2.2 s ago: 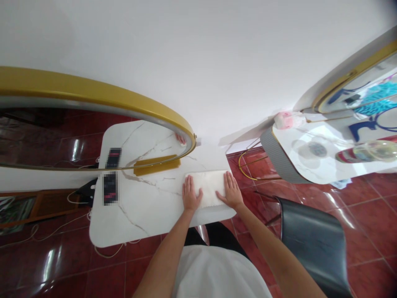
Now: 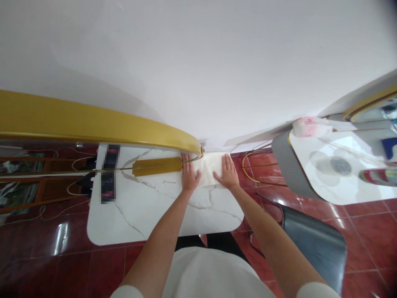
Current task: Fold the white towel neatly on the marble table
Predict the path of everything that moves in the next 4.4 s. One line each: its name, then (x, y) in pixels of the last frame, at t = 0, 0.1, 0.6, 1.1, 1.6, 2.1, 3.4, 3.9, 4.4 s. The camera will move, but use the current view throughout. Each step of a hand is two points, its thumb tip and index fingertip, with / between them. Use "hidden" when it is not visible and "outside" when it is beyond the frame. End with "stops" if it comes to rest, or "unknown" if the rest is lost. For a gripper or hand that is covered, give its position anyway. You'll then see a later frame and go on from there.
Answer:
white towel: (209, 169) (209, 172) (211, 190) (210, 214) (189, 218) (156, 221) (137, 201) (134, 192) (134, 187)
left hand: (199, 171)/(191, 159) (199, 173)/(191, 161) (201, 191)/(193, 178) (201, 215)/(194, 201) (178, 219)/(172, 205) (146, 221)/(138, 210) (132, 198)/(125, 187) (126, 184)/(120, 175) (127, 178)/(122, 169)

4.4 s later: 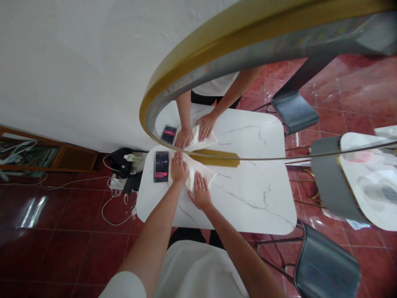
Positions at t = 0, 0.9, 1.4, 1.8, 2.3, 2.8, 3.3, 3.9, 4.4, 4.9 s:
white towel: (192, 173) (196, 180) (211, 205) (211, 206) (213, 196) (215, 183) (214, 183) (216, 197) (217, 215) (216, 204)
left hand: (184, 162)/(180, 152) (188, 172)/(184, 161) (199, 206)/(198, 192) (199, 206)/(205, 194) (202, 197)/(205, 184) (205, 184)/(206, 171) (205, 182)/(206, 170) (205, 198)/(208, 185) unknown
right hand: (189, 190)/(195, 175) (199, 199)/(202, 183) (222, 225)/(220, 206) (209, 216)/(213, 198) (211, 201)/(217, 185) (213, 187)/(220, 172) (214, 186)/(219, 171) (215, 201)/(220, 186) (216, 219)/(221, 203) (215, 207)/(221, 192)

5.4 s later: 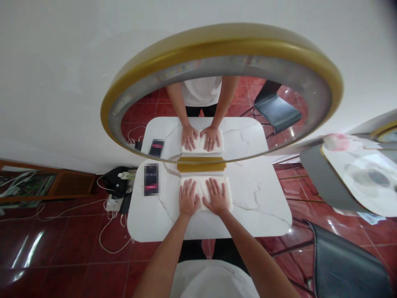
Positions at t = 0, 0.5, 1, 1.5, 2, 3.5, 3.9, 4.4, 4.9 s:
white towel: (205, 193) (204, 188) (205, 193) (205, 215) (190, 215) (182, 218) (222, 217) (261, 219) (259, 203)
left hand: (196, 195)/(196, 181) (196, 190)/(195, 177) (194, 196)/(195, 183) (194, 217)/(195, 202) (179, 219)/(180, 204) (176, 216)/(177, 202) (216, 215)/(218, 201) (257, 217)/(259, 202) (253, 201)/(254, 188)
right hand: (205, 196)/(208, 181) (205, 191)/(208, 176) (205, 198)/(207, 182) (205, 220)/(208, 202) unknown

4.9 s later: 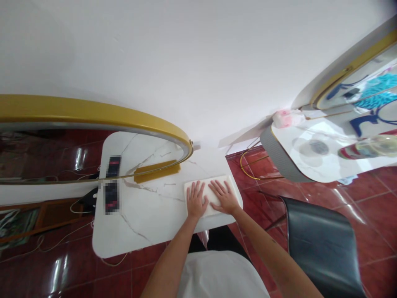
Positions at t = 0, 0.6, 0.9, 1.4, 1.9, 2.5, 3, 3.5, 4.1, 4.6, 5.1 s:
white towel: (210, 197) (205, 171) (205, 164) (205, 164) (205, 182) (187, 216) (163, 225) (145, 217) (135, 201) (136, 194) (137, 195)
left hand: (205, 196)/(204, 184) (200, 173)/(199, 161) (199, 166)/(197, 155) (199, 165)/(198, 154) (201, 183)/(199, 171) (183, 214)/(181, 201) (159, 224)/(159, 211) (141, 215)/(142, 203) (131, 193)/(125, 185) (132, 185)/(128, 176) (132, 188)/(126, 179)
right hand: (213, 202)/(210, 185) (206, 176)/(204, 162) (204, 169)/(202, 155) (204, 168)/(203, 155) (206, 187)/(205, 172) (189, 219)/(188, 203) (166, 229)/(165, 212) (149, 220)/(147, 206) (138, 209)/(140, 196) (133, 205)/(138, 192) (138, 209)/(139, 194)

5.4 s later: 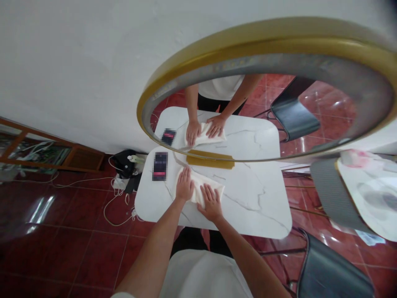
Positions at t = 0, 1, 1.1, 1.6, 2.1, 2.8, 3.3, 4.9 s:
white towel: (200, 188) (214, 200) (213, 198) (212, 184) (211, 183) (211, 185) (213, 209) hidden
left hand: (192, 181)/(191, 169) (206, 200)/(209, 187) (206, 197)/(208, 184) unknown
right hand: (200, 203)/(202, 187) (214, 209)/(217, 191) (213, 206)/(216, 188) (210, 193)/(214, 176) (210, 192)/(214, 174) (210, 194)/(214, 177) (213, 216)/(216, 199) unknown

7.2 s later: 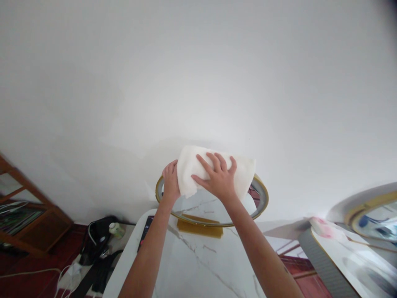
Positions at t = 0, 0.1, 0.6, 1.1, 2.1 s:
white towel: (215, 171) (218, 172) (239, 175) (223, 174) (233, 188)
right hand: (197, 175)/(200, 156) (201, 175)/(203, 157) (236, 178)/(247, 165) (197, 178)/(203, 157) (211, 192)/(213, 180)

